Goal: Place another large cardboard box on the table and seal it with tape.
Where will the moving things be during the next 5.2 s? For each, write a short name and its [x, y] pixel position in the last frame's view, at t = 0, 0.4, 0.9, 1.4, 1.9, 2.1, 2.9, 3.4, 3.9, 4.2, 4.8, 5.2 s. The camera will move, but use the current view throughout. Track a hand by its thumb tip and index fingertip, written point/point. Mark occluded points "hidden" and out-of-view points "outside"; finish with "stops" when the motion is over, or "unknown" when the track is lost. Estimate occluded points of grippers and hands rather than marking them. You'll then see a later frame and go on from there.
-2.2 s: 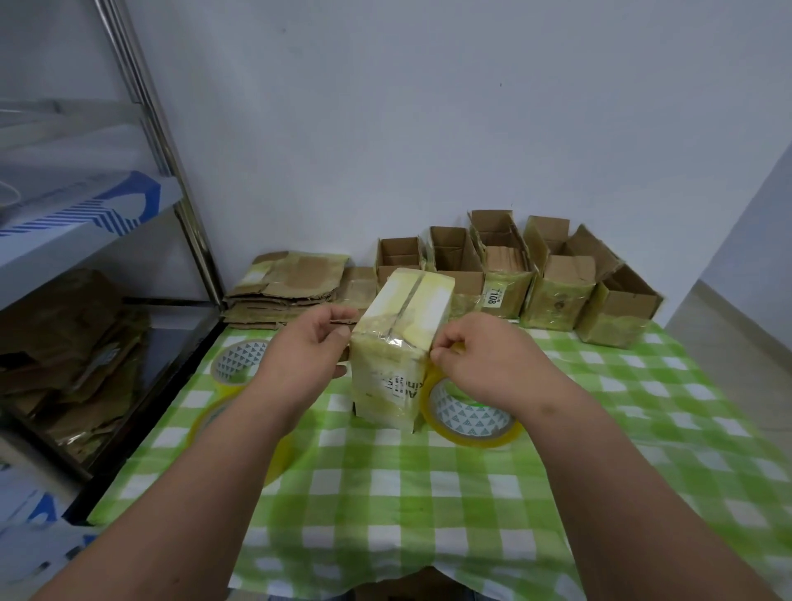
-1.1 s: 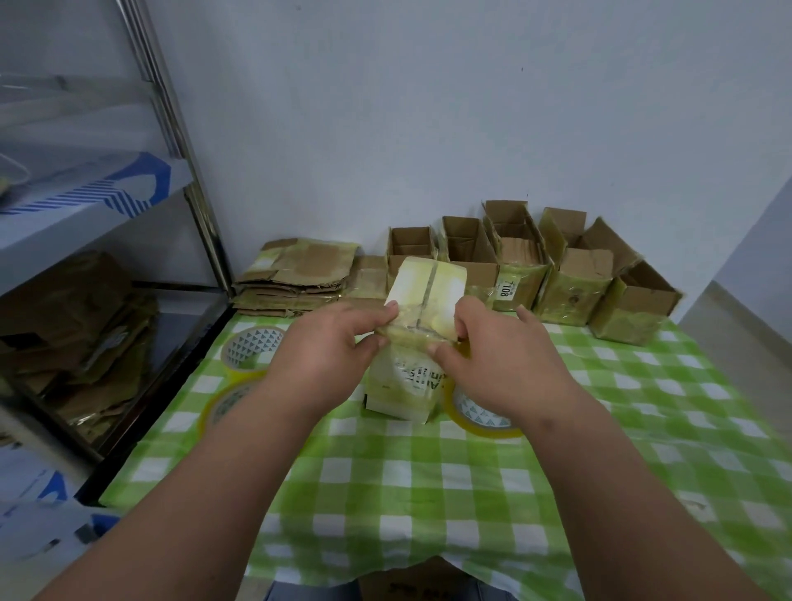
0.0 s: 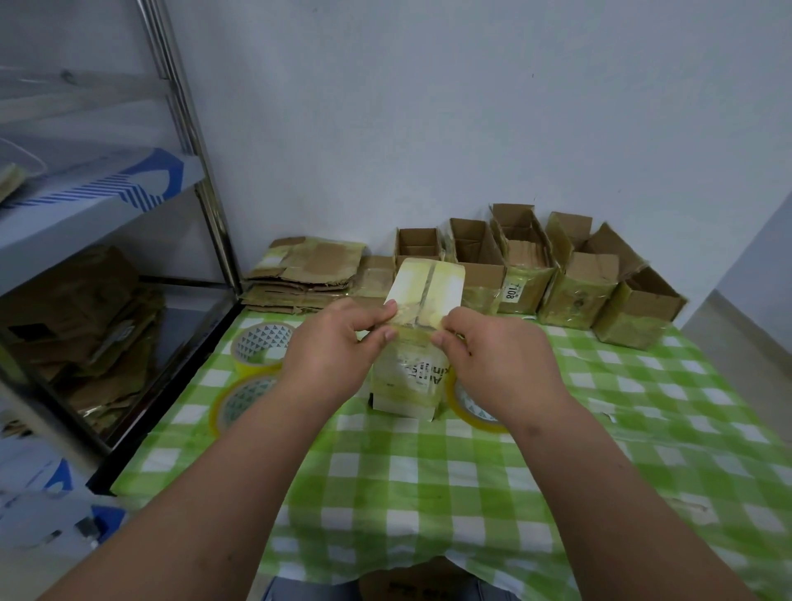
white and yellow printed cardboard box: [417, 338] [416, 338] [416, 338] [415, 339] [418, 339] [417, 338] [416, 336] [441, 322] [447, 327] [445, 327] [444, 330] [440, 321]
yellowish packing tape roll: [483, 399] [483, 399] [483, 399] [483, 399] [483, 399] [483, 399] [480, 396] [437, 412] [409, 399] [407, 418] stops
left hand: [392, 323]/[394, 297] [393, 315]/[397, 301] [394, 324]/[416, 292] [389, 327]/[414, 291] [388, 330]/[382, 293] [385, 329]/[381, 297] [362, 316]/[361, 295] [424, 332]/[364, 269] [408, 314]/[374, 265] [406, 309]/[373, 267] [397, 331]/[375, 282] [389, 329]/[373, 329]
right hand: [432, 326]/[447, 332] [416, 323]/[445, 328] [427, 336]/[417, 307] [421, 339]/[419, 308] [449, 333]/[450, 300] [445, 333]/[444, 309] [452, 358]/[462, 322] [431, 397]/[433, 344] [419, 416]/[422, 356] [420, 427]/[417, 382] [415, 412]/[415, 372] [480, 388]/[477, 363]

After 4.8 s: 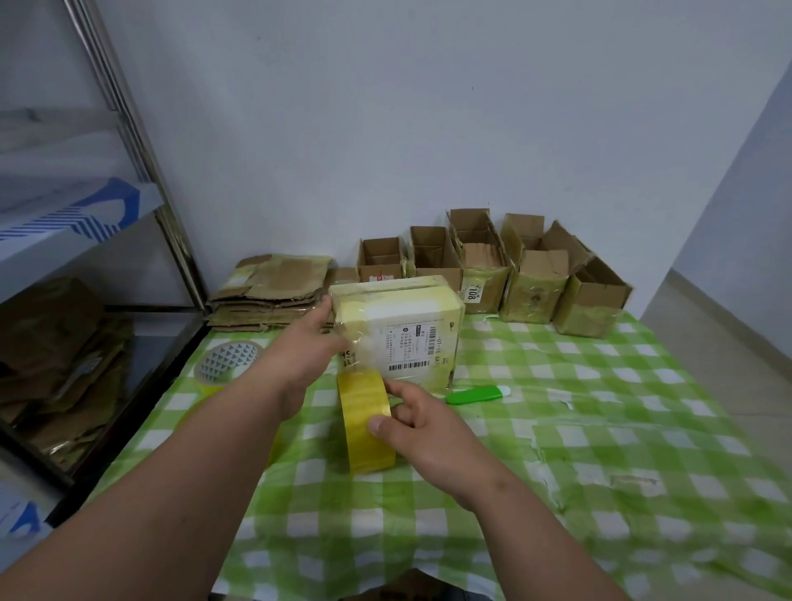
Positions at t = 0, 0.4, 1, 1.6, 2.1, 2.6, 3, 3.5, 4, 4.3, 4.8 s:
green utility knife: [476, 395] [470, 390] [461, 382] [379, 354] [355, 350] [342, 347] [353, 349] [395, 350] [401, 409] [413, 403] [413, 403]
left hand: [354, 339]/[332, 293] [346, 338]/[330, 339] [347, 371]/[345, 369] [346, 361]/[343, 366] [344, 356]/[351, 364] [347, 352]/[348, 368] [348, 354]/[350, 367] [351, 354]/[349, 365] [356, 358]/[356, 367] [358, 359]/[356, 371] [353, 361]/[353, 355]
right hand: [371, 416]/[371, 378] [438, 387]/[436, 364] [470, 387]/[460, 375] [381, 355]/[375, 348] [366, 349]/[360, 343] [357, 341]/[358, 341] [371, 343]/[369, 348] [409, 345]/[408, 353] [417, 397]/[412, 384] [373, 357]/[370, 361] [365, 353]/[365, 364]

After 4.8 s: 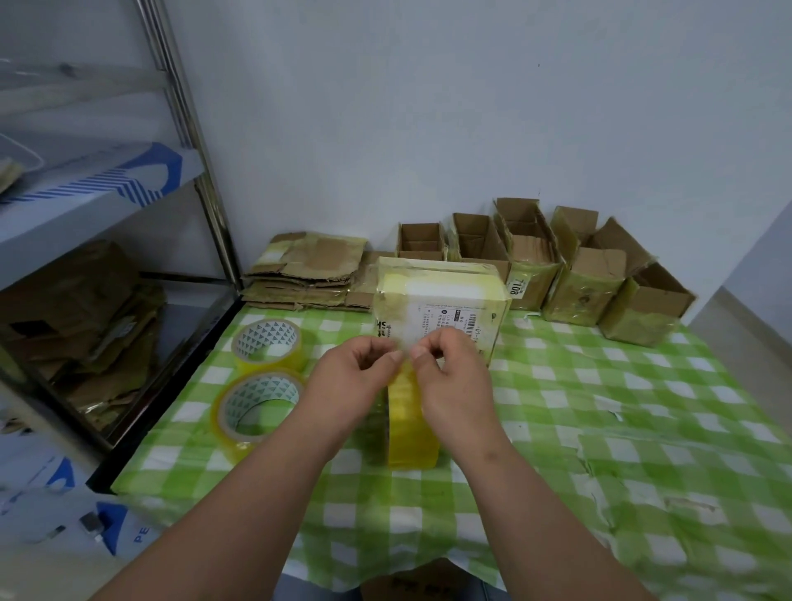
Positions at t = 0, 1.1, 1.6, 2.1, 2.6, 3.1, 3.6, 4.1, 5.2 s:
yellowish packing tape roll: [411, 418] [394, 393] [403, 430] stops
left hand: [399, 351]/[399, 345] [359, 339]/[365, 350] [361, 308]/[350, 282] [382, 308]/[381, 265] [372, 311]/[373, 287] [394, 306]/[376, 289] [379, 256]/[356, 225] [448, 287]/[423, 249] [404, 275]/[372, 254]
right hand: [413, 344]/[415, 356] [376, 397]/[406, 330] [427, 353]/[430, 335] [471, 300]/[510, 271] [479, 302]/[505, 277] [464, 306]/[497, 278] [496, 279]/[509, 253] [455, 281]/[461, 255] [465, 277]/[498, 254]

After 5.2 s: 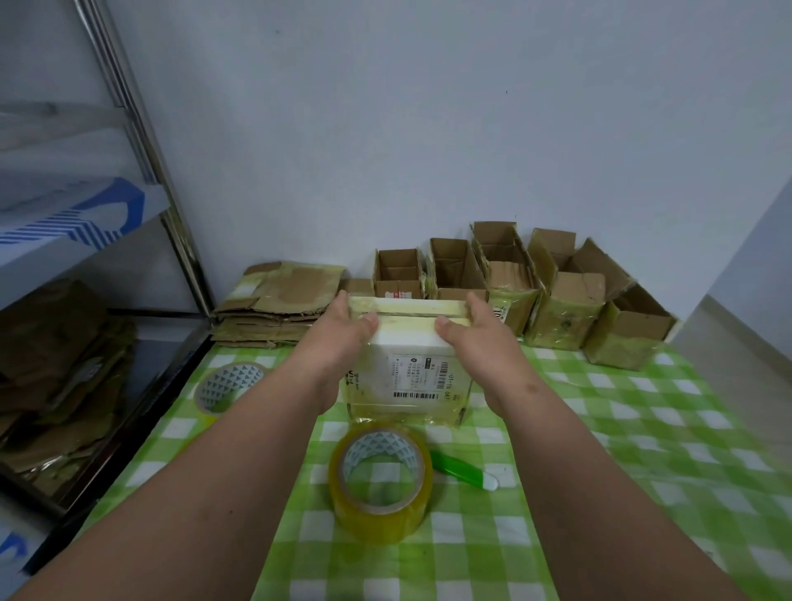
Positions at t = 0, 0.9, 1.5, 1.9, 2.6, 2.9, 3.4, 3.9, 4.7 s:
white and yellow printed cardboard box: [408, 359] [425, 329] [436, 356] [445, 354] [462, 355] [546, 352] outside outside [784, 338]
low open brown cardboard box: [630, 327] [630, 327] [630, 327] [630, 327] [630, 327] [630, 327] [630, 327] [630, 327] [625, 309]
left hand: [376, 313]/[343, 290] [357, 311]/[347, 307] [376, 334]/[383, 336] [416, 343]/[387, 314] [420, 346]/[427, 326] [481, 351]/[460, 303] [540, 359]/[532, 303] [661, 332]/[680, 278] [627, 335]/[640, 323]
right hand: [439, 314]/[474, 285] [478, 334]/[497, 320] [480, 369]/[511, 320] [440, 385]/[499, 322] [449, 381]/[501, 332] [524, 379]/[587, 331] [747, 362]/outside outside [740, 347]/outside

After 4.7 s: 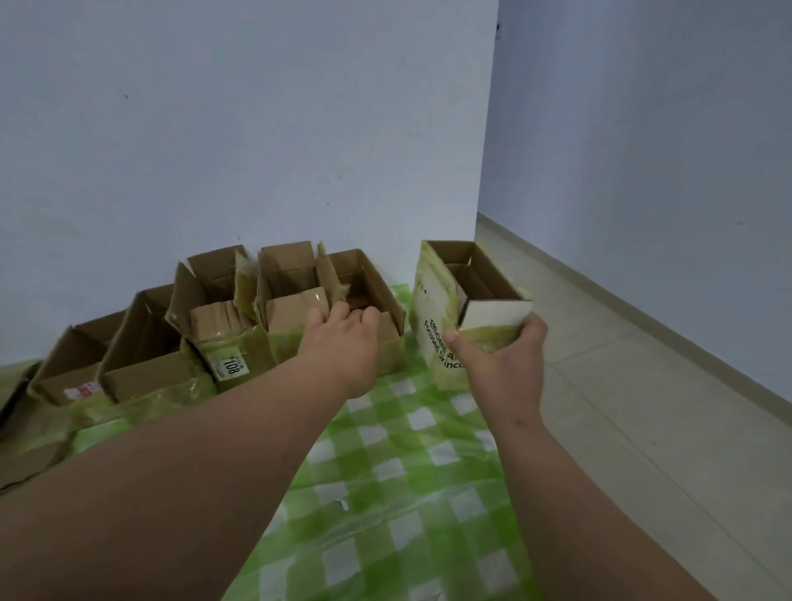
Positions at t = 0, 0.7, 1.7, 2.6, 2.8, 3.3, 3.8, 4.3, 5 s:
white and yellow printed cardboard box: [468, 315] [411, 290] [416, 278] stops
low open brown cardboard box: [368, 312] [360, 314] [365, 331] stops
left hand: [358, 348]/[370, 328] [353, 332]/[370, 308] [213, 392]/[235, 325] outside outside outside outside outside outside
right hand: [445, 333]/[505, 309] [415, 324]/[452, 271] [300, 410]/[287, 357] outside outside outside outside outside outside

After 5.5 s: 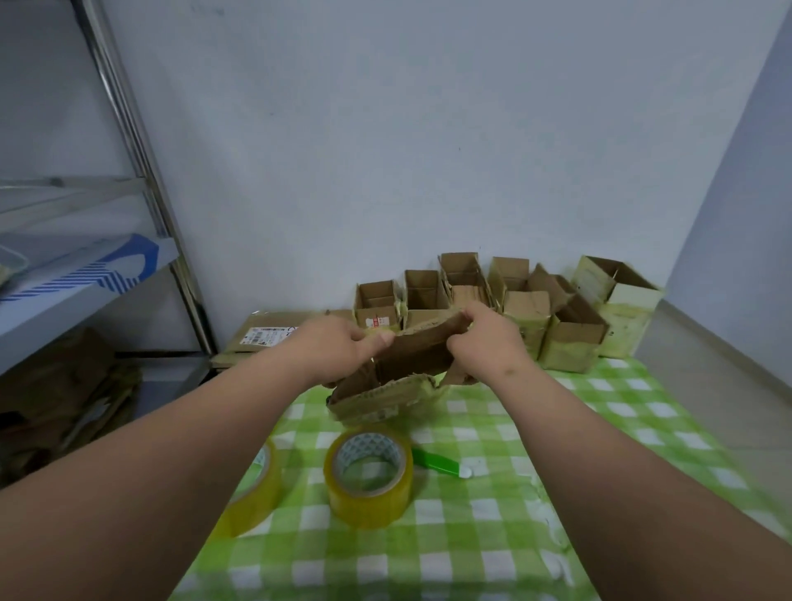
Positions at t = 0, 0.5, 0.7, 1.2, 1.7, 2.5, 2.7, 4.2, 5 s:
left hand: [390, 334]/[361, 364] [363, 335]/[350, 340] [369, 315]/[347, 320] [375, 312]/[365, 334] [370, 357]/[371, 341] [376, 357]/[370, 298] [375, 352]/[379, 331] [391, 366]/[386, 339] [337, 398]/[335, 347]
right hand: [459, 339]/[454, 328] [462, 355]/[461, 320] [455, 349]/[460, 310] [441, 316]/[450, 322] [431, 345]/[433, 352] [442, 341]/[439, 293] [442, 344]/[427, 323] [424, 359]/[416, 343] [403, 404]/[400, 394]

